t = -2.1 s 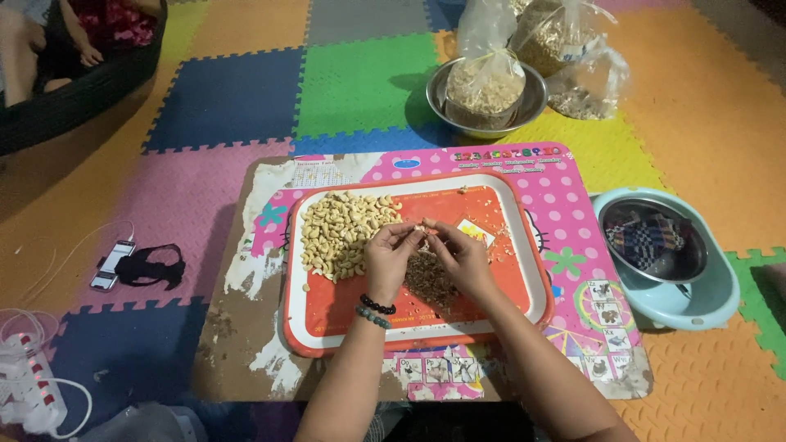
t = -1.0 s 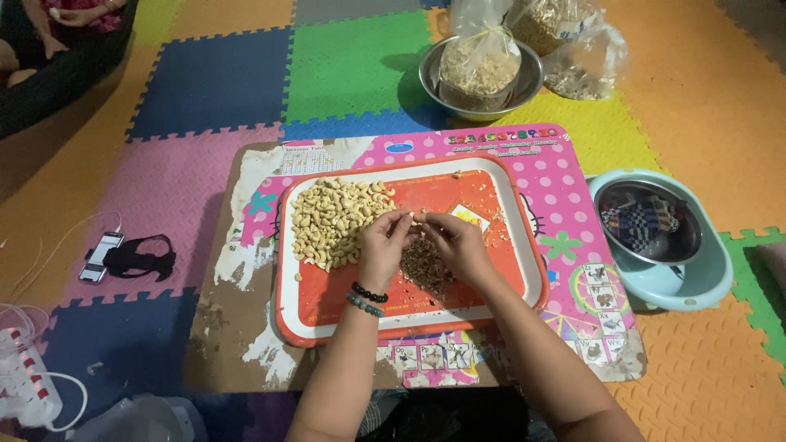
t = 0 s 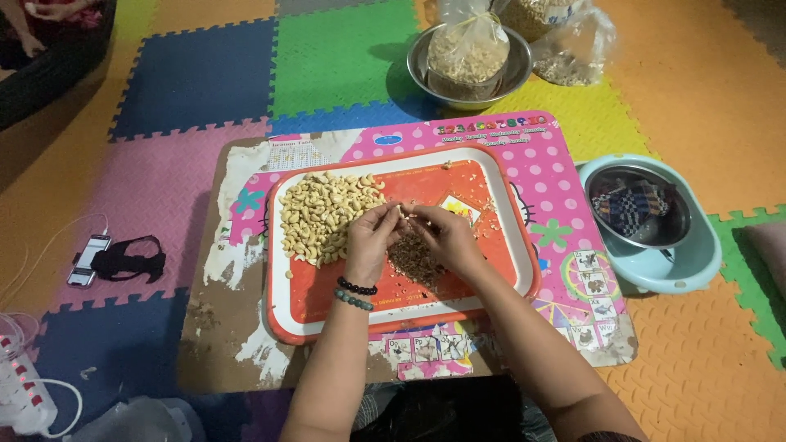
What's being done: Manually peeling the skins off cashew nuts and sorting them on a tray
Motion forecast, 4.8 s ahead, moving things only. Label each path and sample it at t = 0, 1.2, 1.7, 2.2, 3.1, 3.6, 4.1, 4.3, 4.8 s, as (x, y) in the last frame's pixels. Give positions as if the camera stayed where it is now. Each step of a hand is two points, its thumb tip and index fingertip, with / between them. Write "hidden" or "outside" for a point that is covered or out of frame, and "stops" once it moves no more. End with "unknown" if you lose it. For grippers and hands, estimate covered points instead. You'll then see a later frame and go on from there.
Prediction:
cashew nut: (446, 165) (450, 167) (432, 186) (412, 209) (410, 209) stops
left hand: (394, 208)/(398, 204) (337, 203)/(330, 183) (404, 213)/(399, 196) (405, 214)/(406, 203) (407, 215)/(407, 209) (407, 214)/(407, 208) (410, 216)/(409, 212) stops
right hand: (412, 223)/(408, 209) (457, 165)/(460, 145) (414, 201)/(422, 166) (424, 211)/(416, 192) (419, 220)/(414, 204) stops

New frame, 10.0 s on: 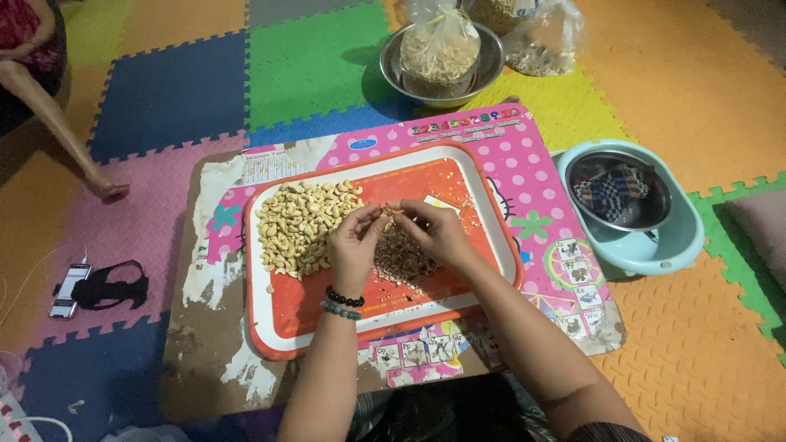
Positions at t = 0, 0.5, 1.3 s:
left hand: (387, 217)/(377, 205) (378, 215)/(380, 208) (374, 215)/(379, 221)

